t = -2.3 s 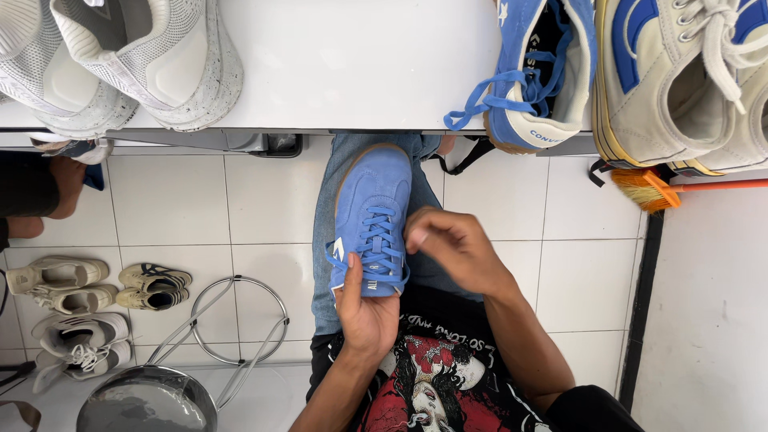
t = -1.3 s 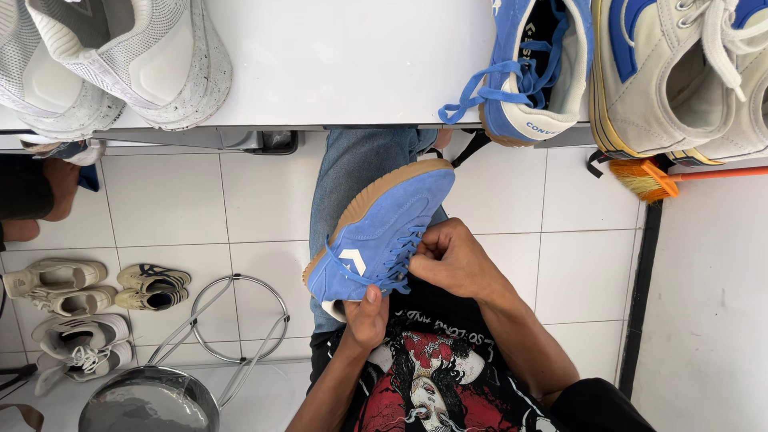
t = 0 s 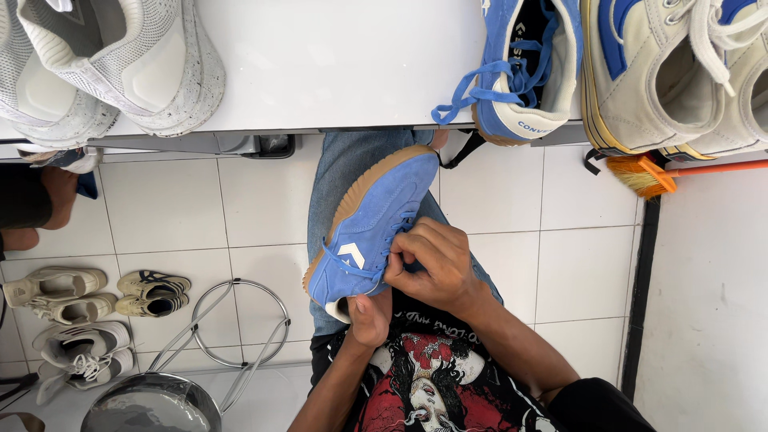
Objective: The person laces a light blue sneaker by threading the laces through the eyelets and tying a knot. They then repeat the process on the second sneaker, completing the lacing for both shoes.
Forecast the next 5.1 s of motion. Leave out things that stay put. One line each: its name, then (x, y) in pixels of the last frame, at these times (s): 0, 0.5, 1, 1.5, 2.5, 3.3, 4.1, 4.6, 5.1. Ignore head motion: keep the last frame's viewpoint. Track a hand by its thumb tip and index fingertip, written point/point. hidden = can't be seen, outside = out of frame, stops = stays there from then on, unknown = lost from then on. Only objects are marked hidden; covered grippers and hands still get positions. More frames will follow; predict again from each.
light blue suede sneaker: (371, 228) (366, 226) (364, 223) (365, 222) (359, 214) (364, 218) (363, 210) (360, 208) (366, 215)
left hand: (366, 307)/(353, 243) (352, 300)/(351, 239) (334, 292)/(347, 240) (336, 286)/(350, 235) (316, 277)/(337, 219) (344, 283)/(362, 232) (310, 289)/(332, 235) (314, 284)/(322, 232) (331, 297)/(349, 236)
right hand: (391, 250)/(394, 259) (390, 256)/(393, 261) (386, 246)/(383, 249) (384, 240)/(385, 245) (400, 243)/(397, 240) (386, 263)/(381, 262) (382, 269)/(377, 264) (405, 270)/(400, 269) (397, 245)/(401, 244)

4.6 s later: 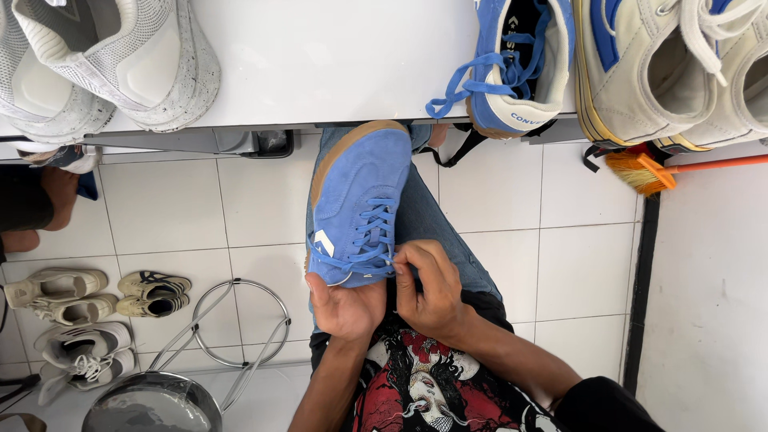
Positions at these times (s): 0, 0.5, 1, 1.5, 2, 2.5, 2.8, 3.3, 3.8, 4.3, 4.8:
left hand: (313, 280)/(320, 228) (329, 292)/(348, 231) (350, 294)/(348, 238) (334, 293)/(341, 230) (338, 292)/(347, 232) (337, 293)/(350, 226) (303, 285)/(326, 223) (292, 285)/(321, 223) (309, 280)/(332, 221) (286, 280)/(320, 222) (309, 278)/(334, 221)
right hand: (403, 264)/(397, 263) (394, 239)/(398, 237) (392, 234)/(385, 233) (381, 242)/(381, 239) (389, 245)/(391, 244) (398, 245)/(394, 244) (394, 256)/(393, 254) (390, 250)/(387, 246) (387, 254)/(394, 253) (380, 257)/(383, 251) (373, 261)/(370, 263)

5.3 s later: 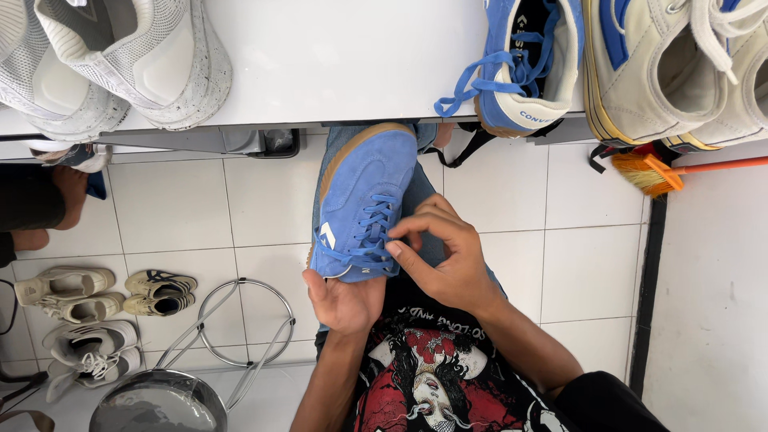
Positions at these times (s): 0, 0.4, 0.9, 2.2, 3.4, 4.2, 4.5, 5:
light blue suede sneaker: (364, 204) (369, 203) (365, 203) (367, 202) (371, 206) (377, 214) (383, 211) (411, 219)
left hand: (305, 275)/(338, 214) (315, 275)/(343, 217) (309, 273)/(337, 216) (308, 281)/(349, 215) (322, 279)/(345, 223) (330, 294)/(372, 233) (338, 251)/(370, 210) (363, 275)/(395, 250)
right hand: (386, 254)/(387, 248) (385, 257)/(387, 252) (391, 257)/(391, 257) (405, 350)/(424, 349) (394, 280)/(398, 266) (378, 372)/(407, 380) (394, 373)/(401, 370) (459, 166)/(420, 158)

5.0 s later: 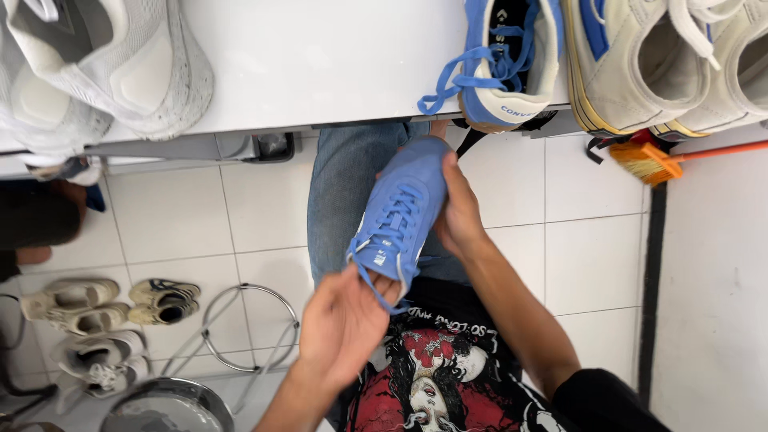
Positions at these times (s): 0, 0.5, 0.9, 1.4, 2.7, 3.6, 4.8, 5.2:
light blue suede sneaker: (402, 216) (385, 229) (374, 228) (370, 228) (355, 256) (364, 258) (363, 238) (364, 234)
left hand: (355, 274)/(387, 248) (363, 327)/(389, 348) (354, 361)/(335, 384) (387, 354)/(381, 368) (378, 275)/(410, 210) (395, 258)/(398, 228) (251, 253)/(260, 275) (348, 266)/(357, 253)
right hand: (447, 160)/(409, 154) (400, 168)/(385, 163) (392, 195)/(382, 179) (432, 280)/(454, 292) (403, 259)/(368, 242) (402, 227)/(392, 219) (490, 203)/(510, 226) (404, 261)/(397, 251)

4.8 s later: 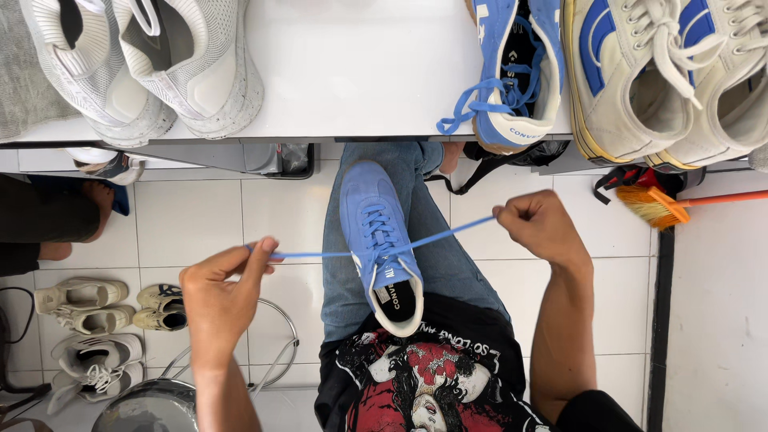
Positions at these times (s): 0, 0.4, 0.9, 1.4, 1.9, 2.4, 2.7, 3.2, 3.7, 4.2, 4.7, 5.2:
left hand: (278, 248)/(284, 269) (364, 267)/(373, 256) (346, 271)/(358, 259) (363, 257)/(385, 256) (373, 250)/(392, 248) (385, 265)/(388, 256) (394, 266)/(379, 255) (391, 263)/(390, 275) (385, 264)/(375, 268) (363, 257)/(354, 260) (396, 338)/(387, 300) (379, 291)/(388, 279)
right hand: (499, 221)/(517, 243) (416, 267)/(410, 257) (429, 263)/(436, 266) (393, 248)/(407, 254) (407, 248)/(390, 239) (401, 246)/(376, 227) (390, 256)/(386, 242) (392, 241)/(384, 230) (371, 290)/(404, 274) (422, 271)/(444, 286) (411, 318)/(404, 234) (386, 198)/(383, 179)

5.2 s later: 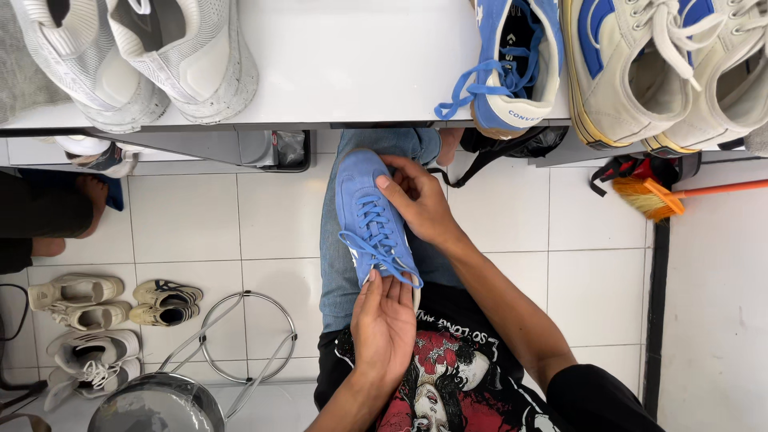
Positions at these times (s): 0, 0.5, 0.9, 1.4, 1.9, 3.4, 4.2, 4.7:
light blue suede sneaker: (376, 226) (404, 244) (429, 249) (384, 191) (389, 148) (408, 49) (409, 54) outside
light blue suede sneaker with loose tongue: (516, 55) (516, 55) (516, 55) (516, 55) (516, 55) (516, 55) (534, 16) (419, 217)
left hand: (376, 281)/(384, 269) (359, 301)/(378, 285) (366, 287)/(390, 271) (401, 172)/(351, 241) (424, 17)/(387, 88) (385, 76)/(371, 18) (386, 88)/(359, 23) (453, 259)/(325, 144)
right hand: (383, 187)/(380, 168) (433, 233)/(445, 198) (479, 264)/(501, 199) (476, 266)/(490, 183) (454, 196)/(435, 141) (423, 141)/(456, 84) (470, 156)/(525, 131) (458, 318)/(438, 291)

